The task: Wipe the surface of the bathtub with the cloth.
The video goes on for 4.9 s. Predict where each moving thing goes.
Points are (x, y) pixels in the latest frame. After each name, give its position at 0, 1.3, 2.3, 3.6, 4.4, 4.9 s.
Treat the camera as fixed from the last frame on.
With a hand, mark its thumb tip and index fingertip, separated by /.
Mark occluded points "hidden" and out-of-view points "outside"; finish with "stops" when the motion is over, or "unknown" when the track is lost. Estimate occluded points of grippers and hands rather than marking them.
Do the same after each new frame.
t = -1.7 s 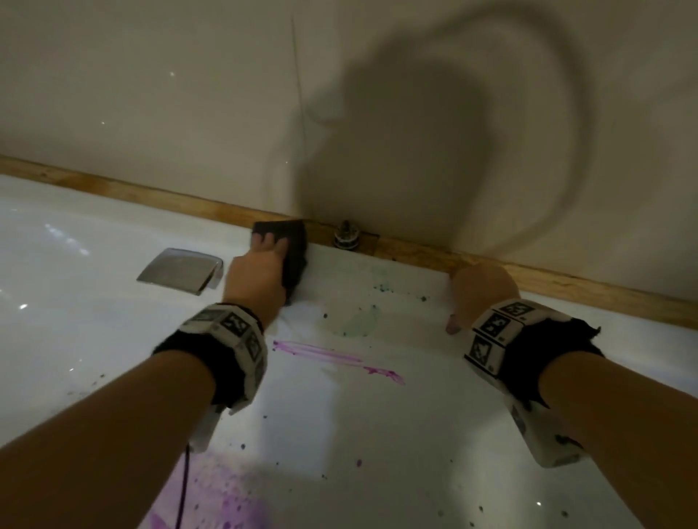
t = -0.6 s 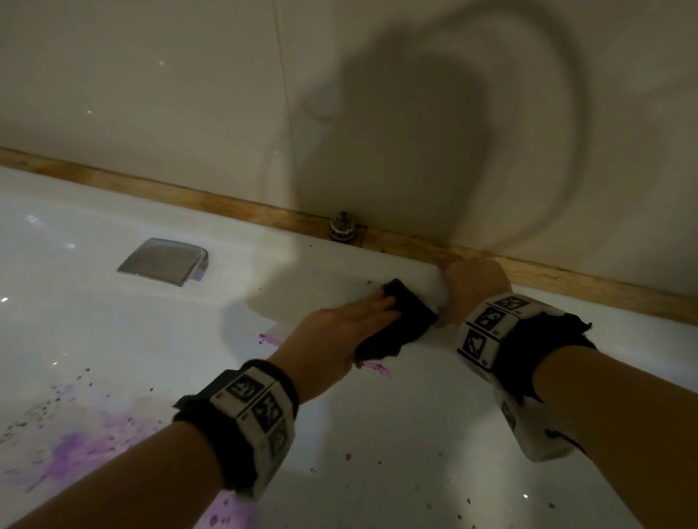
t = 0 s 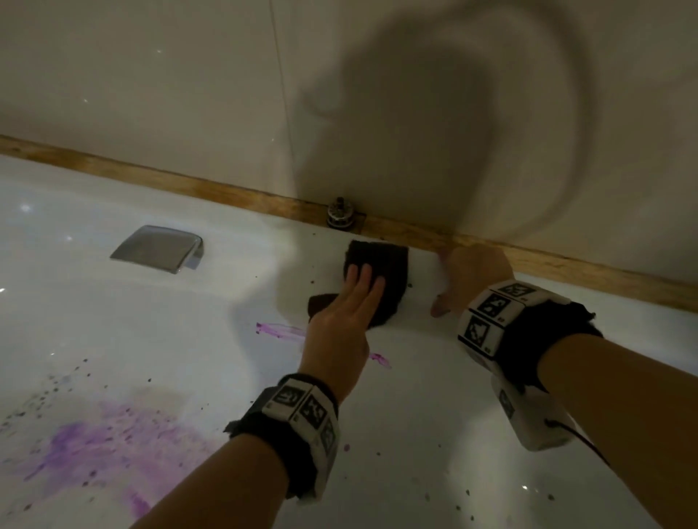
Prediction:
dark cleaning cloth: (373, 278) (406, 314) (336, 290) (366, 303) (378, 370) outside
left hand: (352, 344)/(380, 289) (378, 362)/(414, 335) (304, 325)/(337, 307) (350, 313)/(357, 277) (389, 361)/(388, 358) outside
right hand: (428, 312)/(442, 268) (505, 329)/(510, 270) (504, 328)/(508, 273) (505, 335)/(509, 275) (500, 324)/(508, 266) outside

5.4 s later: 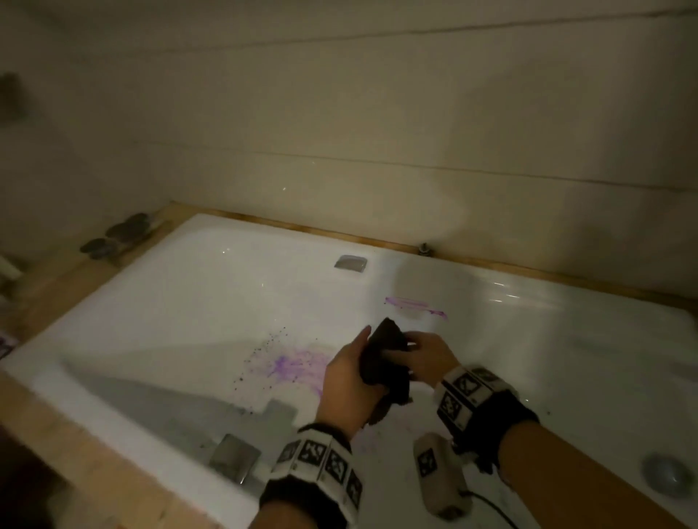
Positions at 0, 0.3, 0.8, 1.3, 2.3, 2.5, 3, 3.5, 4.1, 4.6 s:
dark cleaning cloth: (385, 363) (328, 372) (143, 383) (164, 338) (366, 462) (417, 485) outside outside outside outside
left hand: (385, 376)/(367, 327) (307, 371)/(282, 315) (127, 349)/(133, 349) (170, 318)/(174, 322) (177, 439)/(172, 437) (173, 445)/(159, 444) (264, 435)/(271, 432) (323, 510)/(338, 499) (318, 509)/(328, 502) (321, 506)/(331, 497)
right hand: (378, 355)/(386, 344) (322, 369)/(318, 332) (149, 367)/(167, 348) (141, 360)/(179, 299) (349, 458)/(369, 470) (420, 513)/(410, 491) outside/(476, 513) outside outside outside

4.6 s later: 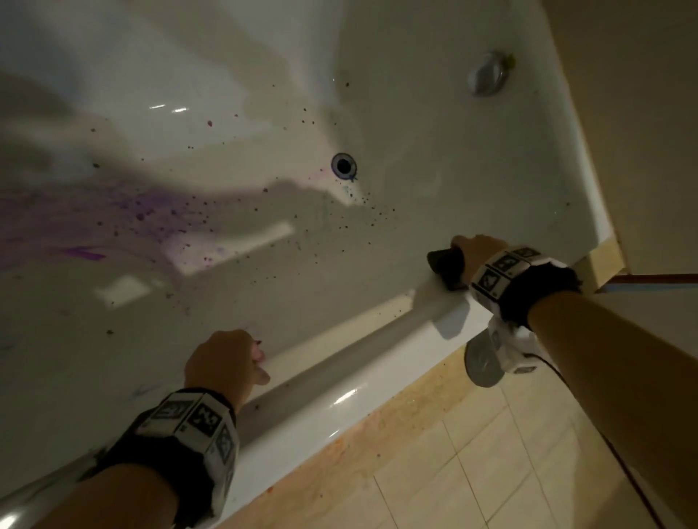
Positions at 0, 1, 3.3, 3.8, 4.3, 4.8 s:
dark cleaning cloth: (448, 266) (289, 366) hidden (59, 443) (26, 486) outside
left hand: (264, 367)/(261, 345) (148, 440)/(132, 408) outside outside outside outside
right hand: (443, 269)/(458, 269) (294, 376)/(294, 384) unknown

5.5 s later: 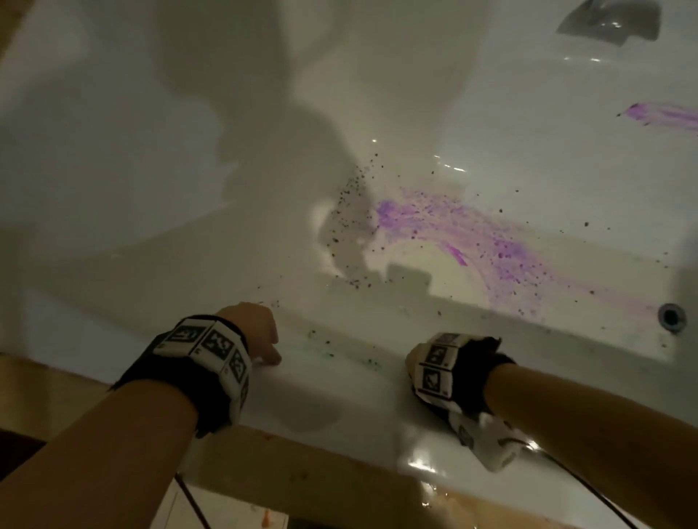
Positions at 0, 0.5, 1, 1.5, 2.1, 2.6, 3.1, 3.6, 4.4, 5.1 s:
dark cleaning cloth: (423, 395) (337, 303) (289, 254) (266, 329) (325, 362) (317, 333) (350, 364) (259, 308) (266, 307) (223, 305)
left hand: (284, 354)/(275, 334) (333, 269)/(315, 270) (287, 253)/(280, 242) (284, 328)/(249, 324) (313, 355)/(345, 358) (336, 345)/(328, 341) (324, 352)/(358, 362) (248, 306)/(259, 308) (238, 308)/(270, 313) (200, 229)/(237, 207)
right hand: (429, 375)/(437, 375) (344, 294)/(335, 277) (370, 325)/(362, 298) (385, 376)/(368, 338) (392, 354)/(370, 339) (403, 345)/(385, 335) (397, 342)/(379, 334) (391, 341)/(374, 332) (364, 320)/(348, 311) (241, 323)/(234, 299)

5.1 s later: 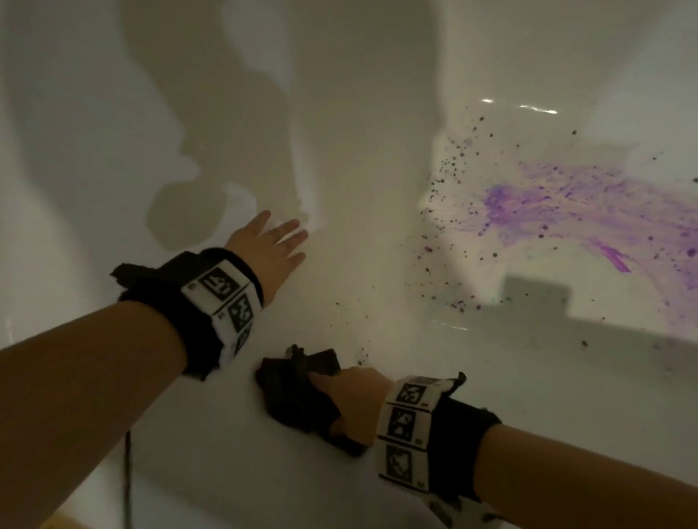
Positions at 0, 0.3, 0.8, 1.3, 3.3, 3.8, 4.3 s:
dark cleaning cloth: (302, 390) (322, 364) (334, 305) (320, 280) (371, 376) (442, 328) (367, 302)
left hand: (261, 295)/(304, 249) (256, 289)/(299, 245) (246, 286)/(286, 199) (248, 250)/(291, 202) (309, 203)/(313, 142) (331, 240)/(341, 187) (354, 268)/(351, 218)
right hand: (328, 424)/(314, 375) (342, 369)/(337, 350) (332, 328)/(338, 280) (337, 316)/(325, 264) (383, 402)/(352, 365) (469, 356)/(439, 313) (360, 330)/(359, 284)

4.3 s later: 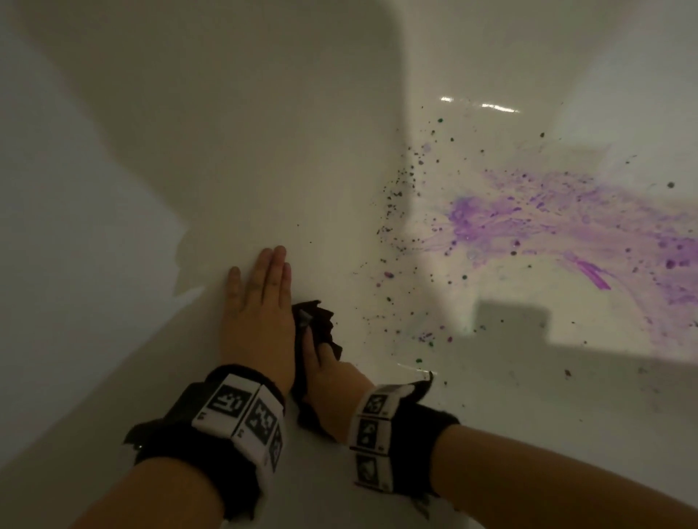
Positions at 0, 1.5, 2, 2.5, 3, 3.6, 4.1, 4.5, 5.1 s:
dark cleaning cloth: (314, 354) (360, 266) (378, 228) (400, 178) (411, 85) (406, 57) (440, 88) (407, 158) (418, 162)
left hand: (290, 318)/(281, 253) (318, 228)/(317, 155) (319, 225)/(316, 152) (333, 210)/(335, 141) (351, 199)/(347, 131) (353, 198)/(349, 132) (354, 197)/(351, 132) (352, 200)/(353, 133) (425, 183)/(446, 140)
right hand: (306, 394)/(304, 331) (353, 295)/(358, 236) (359, 249)/(371, 190) (395, 200)/(407, 131) (411, 107)/(411, 63) (405, 77)/(420, 22) (461, 106)/(453, 70) (413, 184)/(388, 153) (493, 218)/(503, 142)

